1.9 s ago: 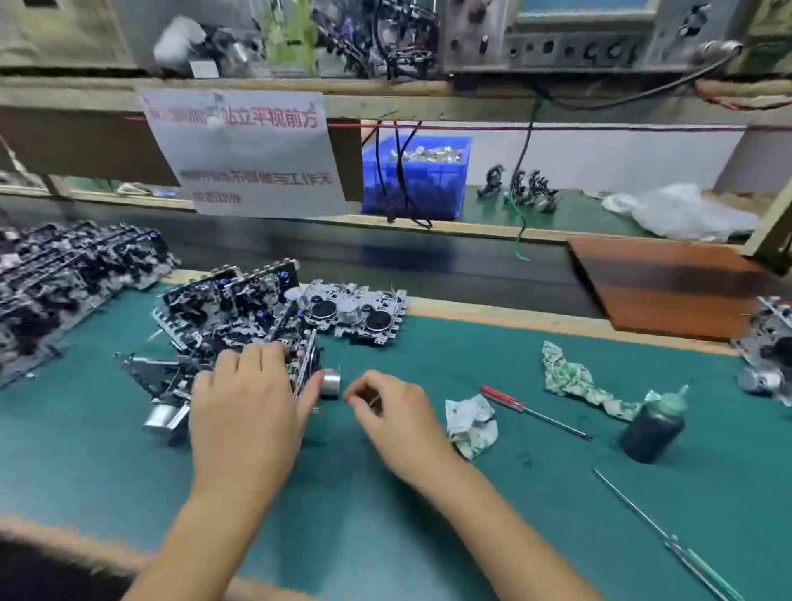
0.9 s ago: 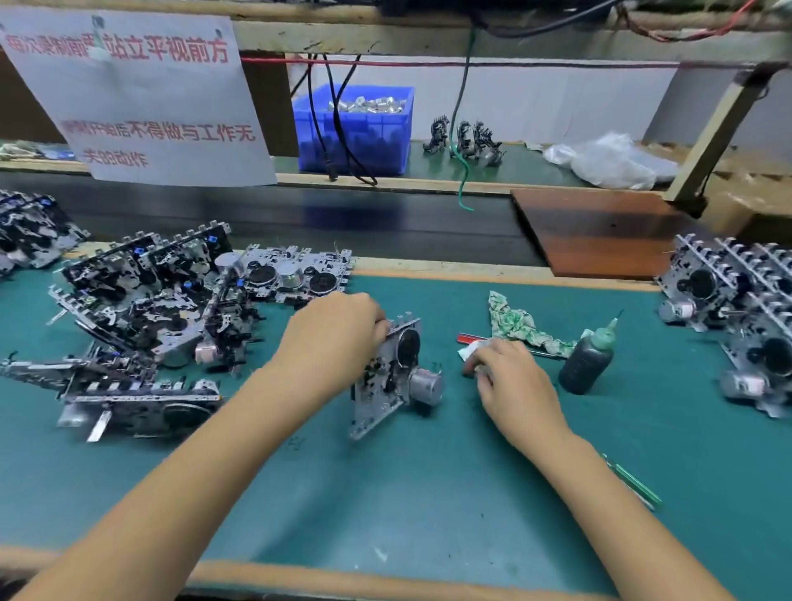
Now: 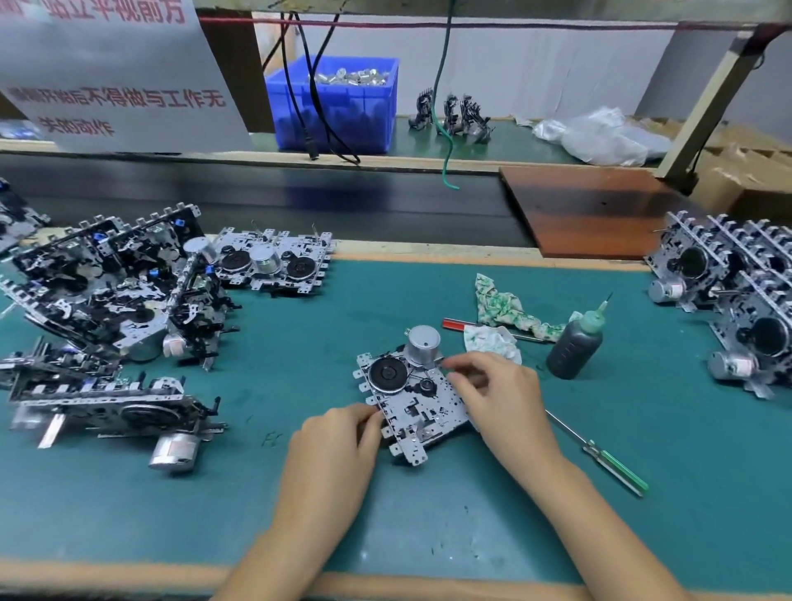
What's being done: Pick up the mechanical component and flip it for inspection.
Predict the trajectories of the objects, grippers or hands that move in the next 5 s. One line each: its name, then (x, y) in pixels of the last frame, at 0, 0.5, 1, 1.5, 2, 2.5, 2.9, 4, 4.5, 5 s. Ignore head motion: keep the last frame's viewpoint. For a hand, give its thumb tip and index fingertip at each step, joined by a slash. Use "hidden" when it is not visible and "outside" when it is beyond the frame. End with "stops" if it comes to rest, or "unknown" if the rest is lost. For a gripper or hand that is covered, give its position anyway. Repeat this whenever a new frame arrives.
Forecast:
metal cassette mechanism with motor: (415, 397) (423, 403) (424, 407) (436, 409) (436, 410) (438, 412) (435, 413) (418, 391) stops
green-handled screwdriver: (592, 449) (592, 449) (592, 449) (592, 449) (592, 449) hidden hidden hidden (516, 428) (506, 445)
left hand: (378, 402)/(384, 422) (498, 464)/(471, 449) (409, 480)/(397, 337) (421, 469)/(417, 347) (431, 458)/(423, 359) (426, 482)/(422, 355) (427, 468)/(423, 356) (399, 337)/(457, 359) (379, 330)/(448, 368) (386, 334)/(450, 369)
right hand: (450, 372)/(439, 366) (441, 360)/(429, 364) (436, 360)/(431, 363) (448, 362)/(437, 357) (446, 369)/(434, 364) (445, 433)/(442, 353) (444, 477)/(435, 358) (519, 387)/(530, 381) (451, 387)/(470, 427) (446, 400)/(469, 447)

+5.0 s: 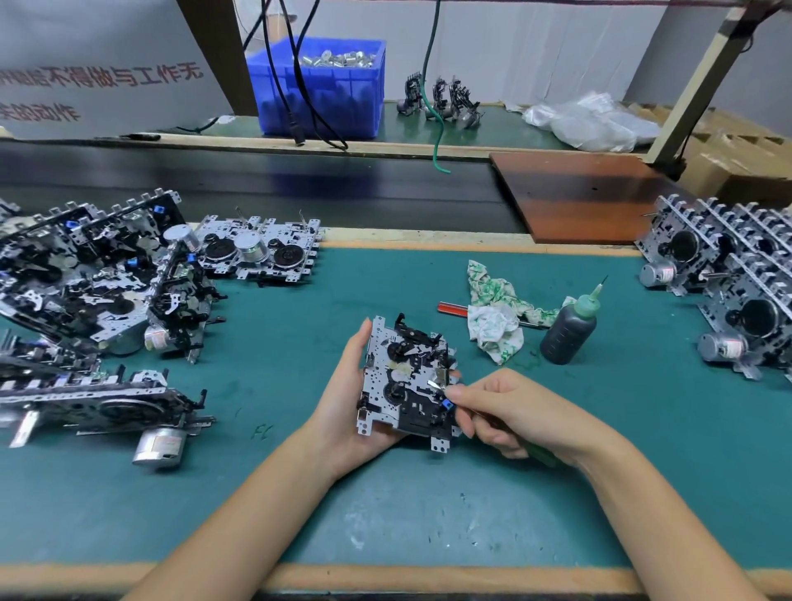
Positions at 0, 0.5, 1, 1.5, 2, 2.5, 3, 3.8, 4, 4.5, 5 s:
metal cassette mechanism with motor: (407, 383) (412, 384) (412, 386) (402, 368) (403, 367) (416, 411) (434, 394) (445, 396) stops
green-handled screwdriver: (505, 431) (520, 431) (522, 435) (543, 424) (542, 409) (523, 383) stops
left hand: (379, 322)/(444, 356) (379, 328)/(444, 356) (377, 328)/(442, 358) (339, 309)/(424, 342) (339, 305)/(438, 343) (414, 327)/(430, 375) (435, 460)/(367, 440) (444, 471)/(370, 451) (440, 454)/(369, 450) (419, 460)/(363, 444) (437, 473)/(363, 445)
right hand: (441, 387)/(465, 434) (442, 384)/(502, 433) (440, 388)/(505, 433) (483, 355)/(494, 404) (488, 343)/(492, 393) (470, 440)/(481, 384) (462, 430)/(506, 426) (462, 436)/(522, 433) (465, 435)/(522, 433) (470, 437)/(522, 443) (467, 447)/(522, 452)

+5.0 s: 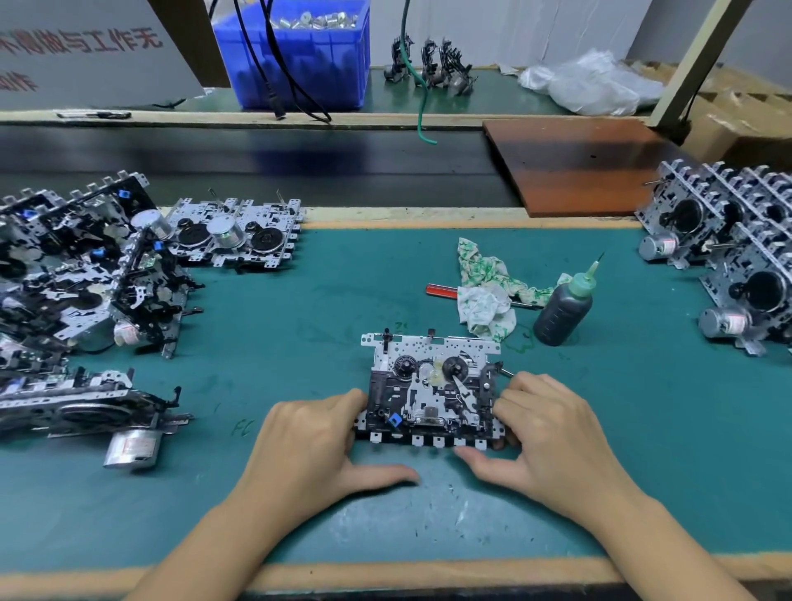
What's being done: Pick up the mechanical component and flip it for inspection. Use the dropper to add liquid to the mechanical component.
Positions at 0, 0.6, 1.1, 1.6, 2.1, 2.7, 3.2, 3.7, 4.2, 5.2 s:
metal cassette mechanism with motor: (432, 389) (437, 393) (431, 390) (430, 390) (432, 363) (433, 364) (430, 364) (430, 364) (430, 365) (404, 367)
dark dropper bottle with green cap: (566, 310) (566, 310) (566, 310) (566, 310) (566, 310) (558, 310) (563, 348) (550, 349) (549, 351) (532, 329)
left hand: (422, 467)/(347, 438) (431, 486)/(354, 448) (428, 454)/(352, 446) (425, 463)/(347, 443) (438, 429)/(379, 417) (438, 426)/(373, 423) (438, 426)/(368, 421) (437, 423)/(377, 410) (437, 423)/(369, 413) (452, 416)/(377, 375)
right hand: (455, 437)/(513, 440) (448, 441)/(517, 437) (453, 445)/(515, 431) (459, 431)/(511, 434) (537, 323)/(597, 292) (536, 309)/(558, 286) (569, 320)/(545, 317) (547, 328)/(531, 334) (546, 327)/(533, 334) (511, 334)/(536, 307)

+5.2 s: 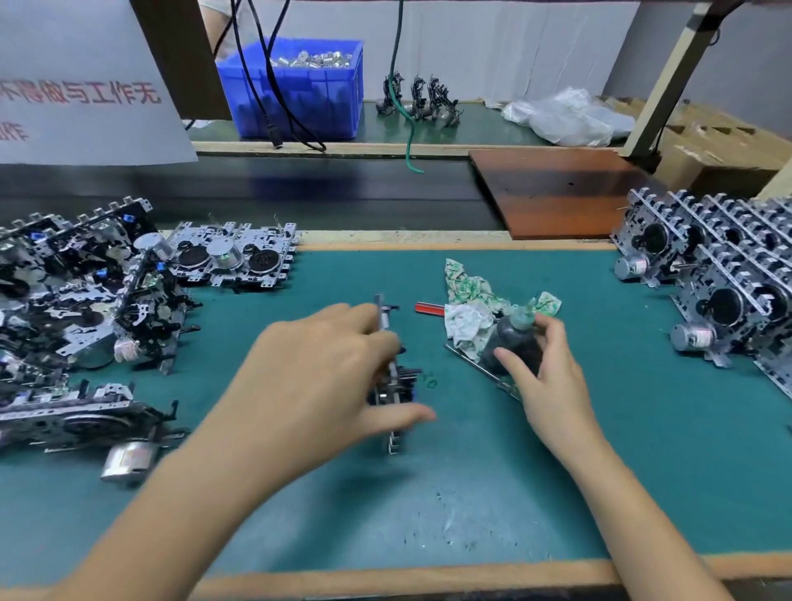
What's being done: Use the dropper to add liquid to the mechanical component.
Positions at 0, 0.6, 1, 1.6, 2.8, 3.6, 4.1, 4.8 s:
metal cassette mechanism with motor: (391, 375) (485, 406) (460, 400) (463, 402) (431, 416) (420, 409) (405, 421) (408, 408)
dark dropper bottle with green cap: (512, 343) (533, 332) (527, 332) (531, 334) (521, 331) stops
left hand: (435, 421)/(366, 383) (500, 485)/(503, 388) (429, 456)/(428, 348) (444, 457)/(428, 354) (415, 497)/(408, 341) (358, 359)/(363, 391) (366, 345)/(407, 347) (402, 408)/(401, 373)
right hand: (494, 349)/(516, 322) (515, 351)/(530, 318) (511, 350)/(526, 314) (513, 350)/(532, 315) (438, 479)/(431, 356) (426, 386)/(427, 408) (369, 366)/(402, 375) (412, 447)/(415, 390)

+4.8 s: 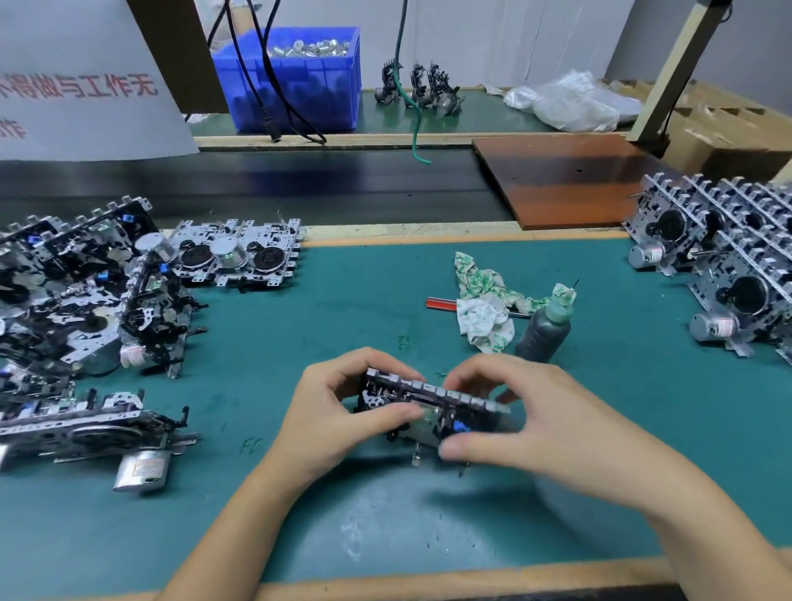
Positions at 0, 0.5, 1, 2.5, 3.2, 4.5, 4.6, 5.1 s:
metal cassette mechanism with motor: (431, 411) (425, 405) (433, 417) (442, 454) stops
left hand: (423, 411)/(421, 374) (383, 376)/(394, 367) (406, 430)/(378, 435) (454, 441)/(454, 435) (452, 436)/(450, 433) (454, 437)/(447, 434) (454, 438)/(449, 433) (452, 440)/(453, 433)
right hand: (438, 454)/(436, 391) (465, 400)/(451, 369) (456, 389)/(466, 361) (443, 482)/(437, 430) (459, 477)/(449, 412) (444, 480)/(435, 429) (449, 488)/(432, 432) (470, 469)/(485, 459)

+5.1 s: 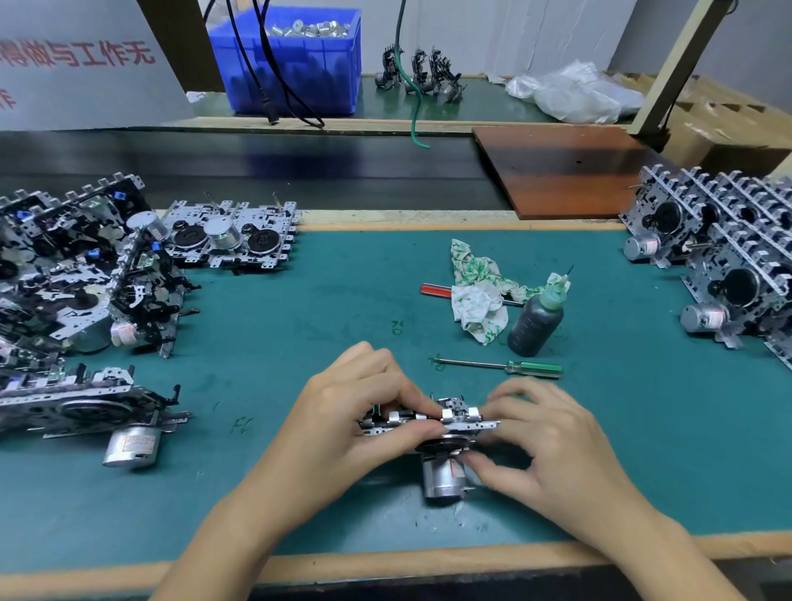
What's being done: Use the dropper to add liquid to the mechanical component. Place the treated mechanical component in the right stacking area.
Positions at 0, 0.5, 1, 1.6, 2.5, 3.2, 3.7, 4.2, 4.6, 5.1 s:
metal cassette mechanism with motor: (433, 435) (432, 434) (411, 441) (783, 433) outside hidden hidden hidden hidden hidden
metal cassette mechanism with motor: (74, 406) (74, 406) (74, 406) hidden hidden (30, 430) (97, 422) (408, 386) (415, 408) (441, 397)
left hand: (442, 419)/(443, 413) (443, 422)/(445, 411) (378, 423)/(382, 420) (698, 391)/(691, 345) (773, 413)/(780, 370) (56, 396)/(83, 352) (73, 387)/(105, 380) (412, 383)/(419, 353) (396, 424)/(377, 383) (416, 470)/(407, 335)
right hand: (459, 450)/(474, 442) (468, 451)/(461, 411) (399, 422)/(444, 411) (786, 388)/outside outside (128, 399)/(132, 359) (141, 402)/(144, 383) (444, 379)/(463, 385) (470, 447)/(448, 466) (489, 398)/(503, 410)

